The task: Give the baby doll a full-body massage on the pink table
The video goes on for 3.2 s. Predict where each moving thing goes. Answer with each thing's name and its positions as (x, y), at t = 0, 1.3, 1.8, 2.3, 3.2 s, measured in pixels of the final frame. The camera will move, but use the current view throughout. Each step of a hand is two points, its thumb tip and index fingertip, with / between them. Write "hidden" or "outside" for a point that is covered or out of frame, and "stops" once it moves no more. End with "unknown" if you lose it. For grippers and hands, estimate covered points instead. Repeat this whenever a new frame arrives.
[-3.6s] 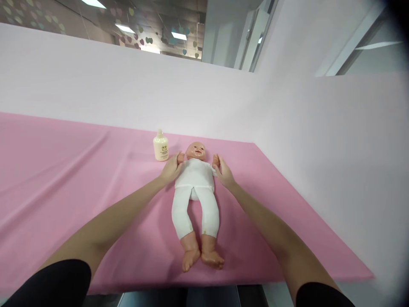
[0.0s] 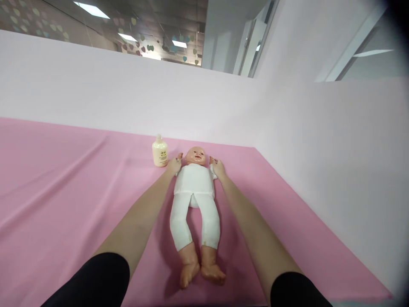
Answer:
left hand: (183, 157)/(181, 159) (158, 170)/(155, 166) (154, 170)/(154, 165) (151, 169)/(154, 164) (163, 165)/(156, 165)
right hand: (213, 158)/(212, 159) (238, 175)/(242, 173) (238, 180)/(245, 177) unknown

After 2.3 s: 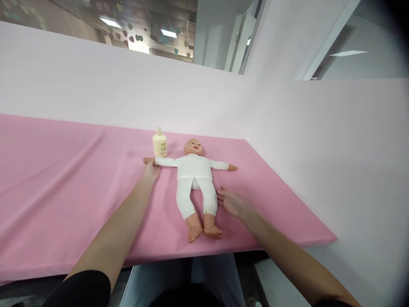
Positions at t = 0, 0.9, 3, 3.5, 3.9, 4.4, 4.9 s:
left hand: (153, 160)/(155, 155) (163, 156)/(157, 156) (159, 156)/(155, 154) (160, 154)/(159, 156) (170, 156)/(164, 155) (183, 166)/(186, 161) (184, 166)/(187, 162)

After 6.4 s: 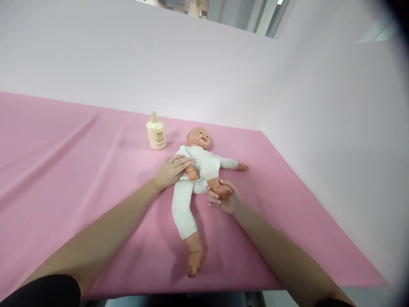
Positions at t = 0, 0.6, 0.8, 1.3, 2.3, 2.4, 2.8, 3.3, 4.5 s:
left hand: (186, 169)/(192, 163) (164, 149)/(162, 144) (157, 146)/(157, 146) (184, 166)/(187, 157) (158, 147)/(157, 147) (159, 147)/(158, 146) (181, 163)/(183, 154) (185, 168)/(190, 160) (173, 154)/(169, 146)
right hand: (219, 181)/(211, 188) (229, 237)/(209, 240) (238, 247)/(212, 244) (224, 186)/(210, 190) (230, 242)/(209, 240) (232, 238)/(209, 237) (224, 185)/(211, 191) (217, 184)/(207, 188) unknown

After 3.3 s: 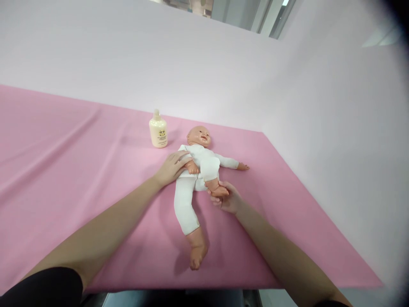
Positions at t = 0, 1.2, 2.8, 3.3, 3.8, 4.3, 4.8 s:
left hand: (186, 166)/(192, 159) (174, 152)/(170, 144) (165, 146)/(163, 143) (185, 165)/(192, 158) (186, 166)/(194, 163) (186, 166)/(194, 161) (186, 166)/(193, 159)

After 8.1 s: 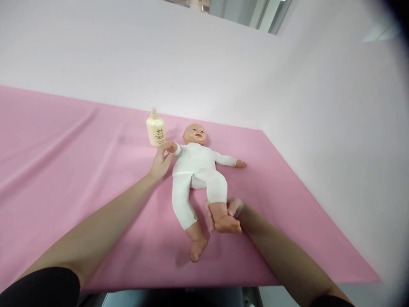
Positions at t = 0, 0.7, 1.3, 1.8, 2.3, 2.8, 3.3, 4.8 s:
left hand: (173, 152)/(171, 143) (184, 164)/(191, 158) (163, 145)/(160, 140) (174, 152)/(171, 144) (184, 164)/(190, 160) (172, 151)/(170, 143) (153, 143)/(155, 141) (170, 150)/(168, 142)
right hand: (226, 210)/(209, 207) (217, 178)/(210, 182) (222, 224)/(204, 222) (222, 190)/(209, 194) (215, 177)/(212, 183) (219, 192)/(203, 195) (224, 234)/(209, 233) (224, 211)/(208, 220)

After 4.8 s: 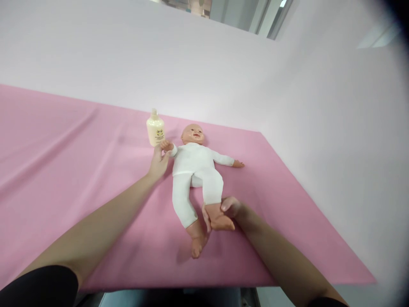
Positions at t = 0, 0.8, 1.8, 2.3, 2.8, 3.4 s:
left hand: (170, 151)/(168, 142) (177, 157)/(177, 147) (183, 163)/(188, 156) (164, 147)/(162, 139) unknown

